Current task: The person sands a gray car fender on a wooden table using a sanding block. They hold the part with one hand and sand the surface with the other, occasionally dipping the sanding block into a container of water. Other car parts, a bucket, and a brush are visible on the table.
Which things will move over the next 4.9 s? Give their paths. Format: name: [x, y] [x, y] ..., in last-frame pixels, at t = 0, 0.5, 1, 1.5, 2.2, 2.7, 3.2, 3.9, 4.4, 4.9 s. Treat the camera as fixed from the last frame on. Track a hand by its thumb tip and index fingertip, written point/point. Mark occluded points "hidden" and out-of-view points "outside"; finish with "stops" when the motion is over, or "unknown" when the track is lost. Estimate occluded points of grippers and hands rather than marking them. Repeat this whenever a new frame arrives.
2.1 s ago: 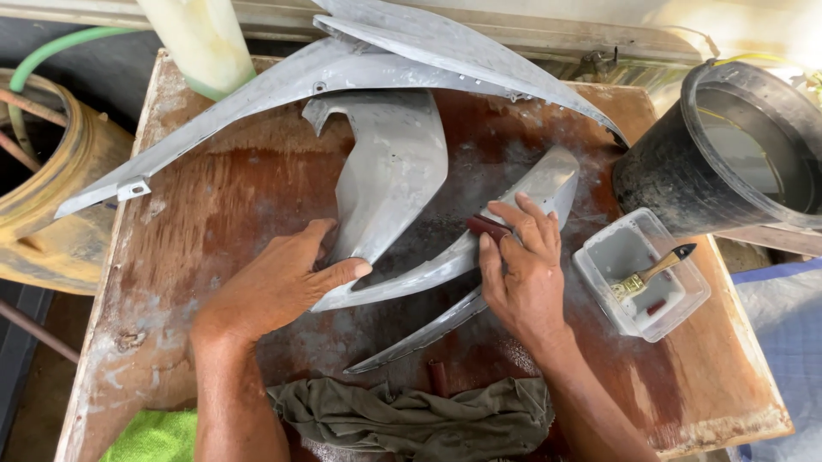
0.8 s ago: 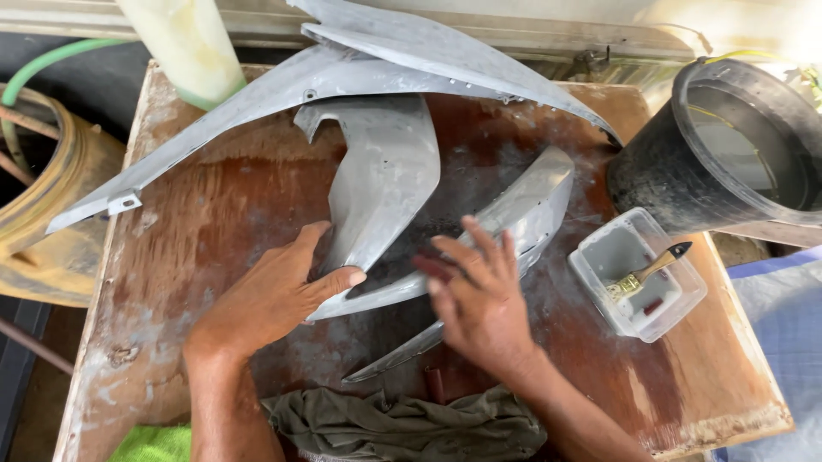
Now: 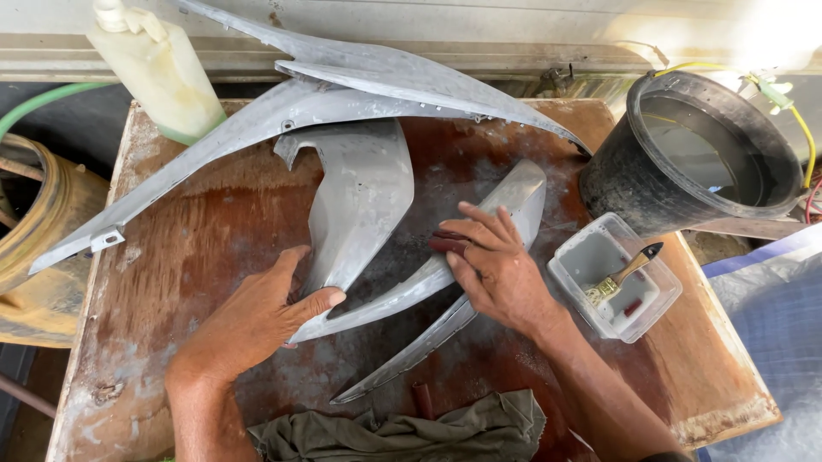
dark red sanding block: [448, 243] [475, 221] [498, 212] [511, 213] [486, 235] [501, 224] [505, 233] [457, 270] [422, 298] [411, 304]
gray V-shaped forked fender: [419, 284] [428, 279] [430, 272] [432, 269] [429, 267] [432, 263] [431, 266] [421, 276] [417, 281] [411, 285]
right hand: [454, 261]/[439, 249] [478, 232]/[469, 229] [498, 226]/[486, 219] [509, 227]/[499, 223] [483, 252]/[471, 238] [499, 239]/[485, 235] [500, 244]/[495, 228] [448, 285]/[445, 258] [417, 309]/[408, 287] [412, 318]/[396, 296]

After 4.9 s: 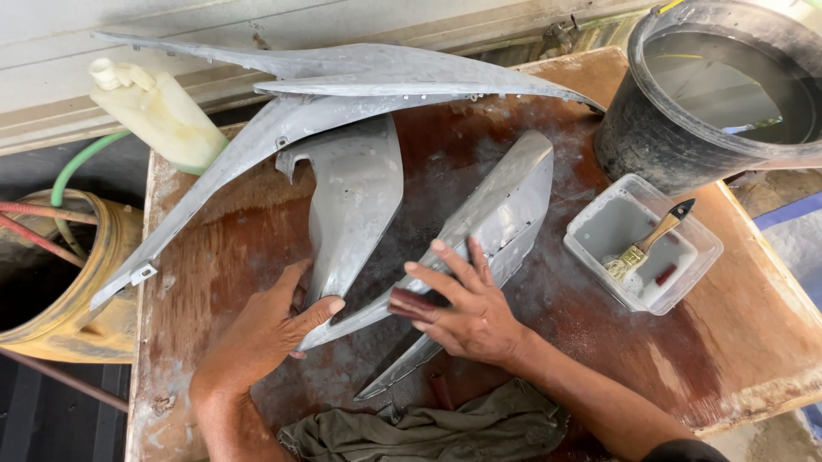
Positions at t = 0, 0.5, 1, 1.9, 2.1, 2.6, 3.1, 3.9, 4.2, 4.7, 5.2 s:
dark red sanding block: [414, 305] [404, 311] [387, 324] [362, 341] [328, 358] [399, 320] [461, 295] [463, 284] [459, 297] [486, 249] [491, 203]
gray V-shaped forked fender: [408, 287] [389, 302] [387, 305] [373, 318] [385, 312] [384, 308] [402, 294] [414, 286] [416, 288] [418, 283] [427, 272]
left hand: [339, 300]/[308, 269] [334, 303]/[308, 269] [313, 294]/[307, 277] [300, 299]/[308, 304] [304, 297]/[310, 295] [293, 297]/[305, 284] [297, 304]/[301, 287] [305, 303]/[300, 282] [310, 301]/[303, 281] [310, 301]/[302, 283] [324, 315]/[306, 282]
right hand: [418, 319]/[396, 300] [403, 321]/[388, 310] [391, 332]/[372, 326] [368, 343]/[341, 339] [340, 354]/[304, 353] [424, 311]/[385, 319] [470, 297]/[442, 297] [477, 288]/[453, 282] [461, 297]/[445, 295] [484, 266]/[466, 243] [488, 218]/[476, 203]

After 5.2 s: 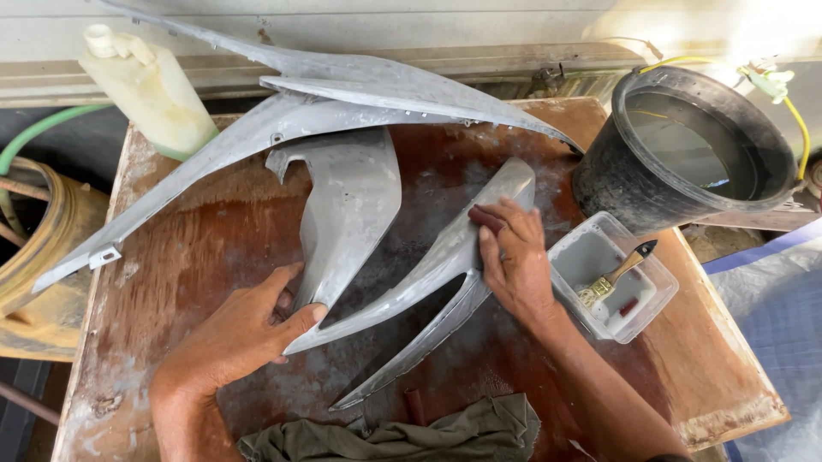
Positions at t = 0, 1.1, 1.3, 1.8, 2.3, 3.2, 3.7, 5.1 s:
dark red sanding block: [487, 219] [471, 247] [476, 247] [504, 251] [473, 310] [440, 352] [433, 361] hidden
gray V-shaped forked fender: [420, 278] [417, 268] [426, 266] [449, 258] [447, 259] [443, 269] [442, 263] [433, 262]
left hand: [317, 310]/[296, 276] [327, 303]/[279, 255] [352, 309]/[326, 257] [426, 298]/[424, 261] [434, 290]/[422, 256] [433, 292]/[431, 255] [429, 293]/[426, 256] [421, 288]/[412, 267]
right hand: [482, 233]/[472, 217] [466, 264]/[460, 240] [473, 263]/[463, 239] [498, 271]/[493, 242] [474, 328]/[470, 310] [441, 362]/[442, 354] [429, 371]/[432, 362] [382, 409]/[362, 397]

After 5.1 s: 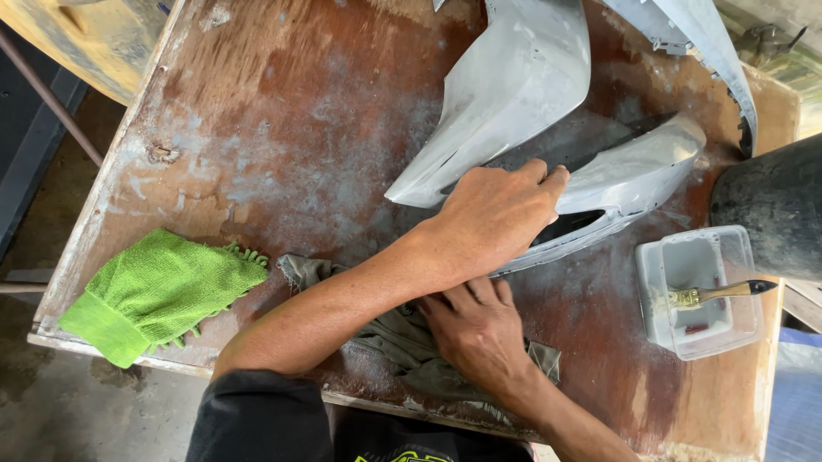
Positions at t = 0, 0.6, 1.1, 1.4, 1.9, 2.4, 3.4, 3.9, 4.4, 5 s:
dark red sanding block: hidden [468, 296] [489, 290] [563, 263] [594, 250] [605, 250] [618, 239] [613, 237] [623, 248] [601, 249]
gray V-shaped forked fender: [572, 190] [569, 193] [571, 193] [572, 194] [582, 194] [588, 197] stops
left hand: [537, 210]/[543, 182] [548, 215]/[545, 181] [542, 210]/[559, 180] [540, 214]/[558, 178] [551, 215]/[569, 175] [563, 215]/[573, 176] [562, 217]/[568, 178] [558, 220]/[567, 181] stops
right hand: [429, 304]/[418, 284] [464, 304]/[457, 300] [476, 292]/[482, 300] [556, 273]/[556, 273] [583, 256]/[581, 253] [595, 259]/[591, 252] [610, 246]/[606, 240] [600, 248]/[605, 236] [612, 255]/[604, 251] [590, 257]/[596, 240]

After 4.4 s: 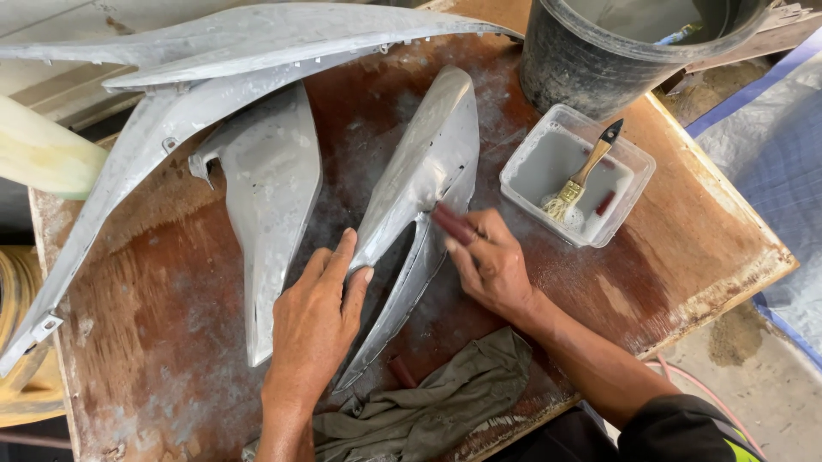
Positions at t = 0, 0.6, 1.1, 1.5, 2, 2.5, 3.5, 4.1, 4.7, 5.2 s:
dark red sanding block: [453, 225] [440, 240] [427, 243] [421, 252] [438, 239] [455, 210] [415, 246] [374, 276] [369, 271] [384, 256]
gray V-shaped forked fender: [376, 234] [378, 234] [380, 235] [381, 235] [380, 237] [379, 237] [356, 257] [333, 275] [311, 284] [316, 281]
left hand: [365, 272]/[349, 238] [366, 274]/[349, 239] [366, 275]/[351, 239] [363, 274]/[352, 239] [365, 275]/[352, 242] [362, 280]/[349, 246] [329, 289]/[333, 253] [296, 295]/[331, 267] [255, 298]/[293, 252] [265, 297]/[297, 256]
right hand: [447, 240]/[446, 237] [437, 254]/[431, 237] [425, 260]/[416, 242] [426, 265]/[414, 250] [436, 255]/[425, 231] [451, 229]/[449, 225] [421, 266]/[400, 244] [383, 288]/[364, 279] [376, 286]/[360, 278] [390, 270]/[371, 257]

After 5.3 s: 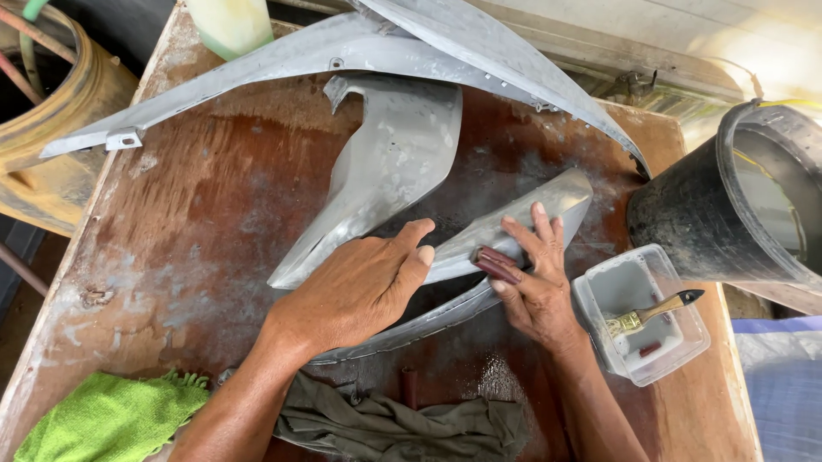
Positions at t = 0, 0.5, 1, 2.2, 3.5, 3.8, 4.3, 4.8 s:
dark red sanding block: [497, 266] [550, 232] [541, 250] [538, 263] [550, 261] [506, 271] [517, 264] [513, 261]
gray V-shaped forked fender: [446, 258] [467, 251] [473, 243] [486, 236] [488, 240] stops
left hand: [417, 240]/[425, 225] [439, 273]/[436, 246] [457, 263]/[447, 236] [488, 268]/[465, 211] [489, 268]/[467, 218] [488, 267]/[483, 216] [483, 264]/[488, 216] [478, 263]/[484, 215]
right hand: [493, 279]/[478, 257] [541, 247]/[536, 226] [526, 266]/[532, 235] [529, 276]/[527, 268] [539, 277]/[548, 250] [503, 290]/[495, 262] [523, 277]/[508, 263] [523, 269]/[505, 261]

